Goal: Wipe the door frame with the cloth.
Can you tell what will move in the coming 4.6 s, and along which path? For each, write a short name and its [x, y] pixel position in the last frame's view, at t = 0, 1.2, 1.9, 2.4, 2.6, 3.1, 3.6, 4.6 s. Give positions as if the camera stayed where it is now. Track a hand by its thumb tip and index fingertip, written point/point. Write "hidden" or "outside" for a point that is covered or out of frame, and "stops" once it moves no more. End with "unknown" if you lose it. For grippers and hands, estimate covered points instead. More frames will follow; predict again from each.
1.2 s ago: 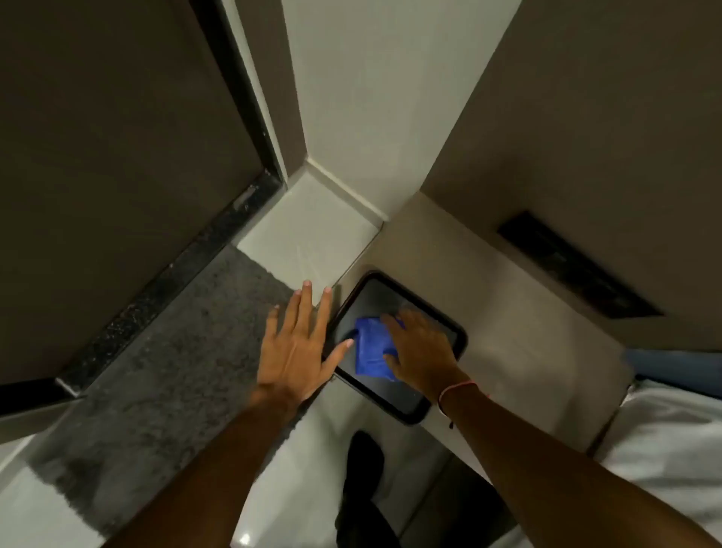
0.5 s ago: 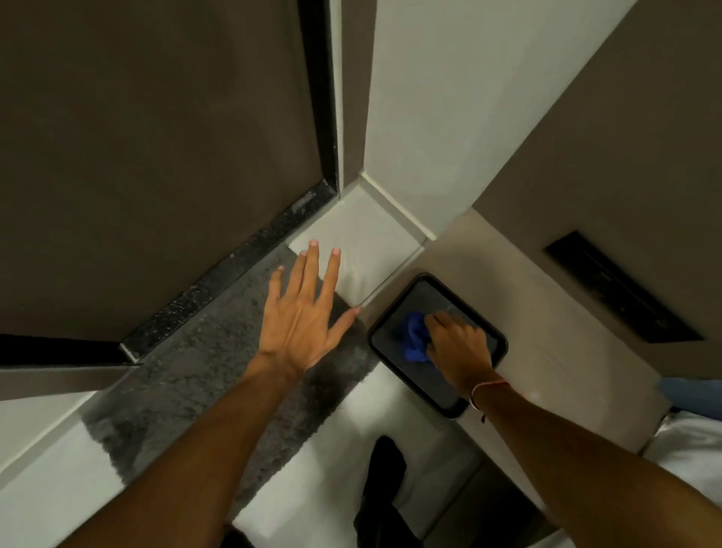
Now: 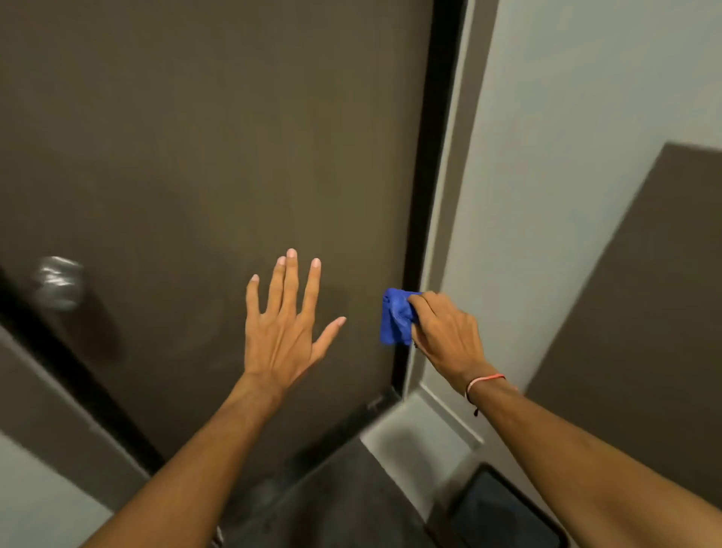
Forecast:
folded blue cloth: [400, 316] outside outside hidden hidden hidden outside hidden
left hand: [335, 313]/[304, 261] outside outside unknown
right hand: [423, 322]/[417, 311] outside outside unknown

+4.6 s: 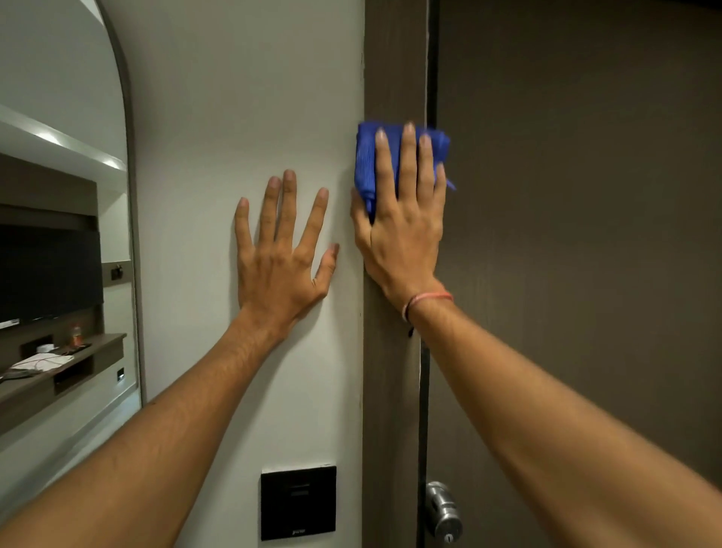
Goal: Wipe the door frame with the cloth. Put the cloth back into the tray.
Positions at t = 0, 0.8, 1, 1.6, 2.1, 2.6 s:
folded blue cloth: [399, 166] [393, 428] [394, 426] outside outside hidden
left hand: [332, 244]/[312, 189] [334, 281]/[313, 226] [338, 282]/[315, 231] [711, 464]/[668, 413] outside outside
right hand: [359, 198]/[390, 148] [386, 436]/[391, 390] [385, 456]/[391, 394] outside outside unknown

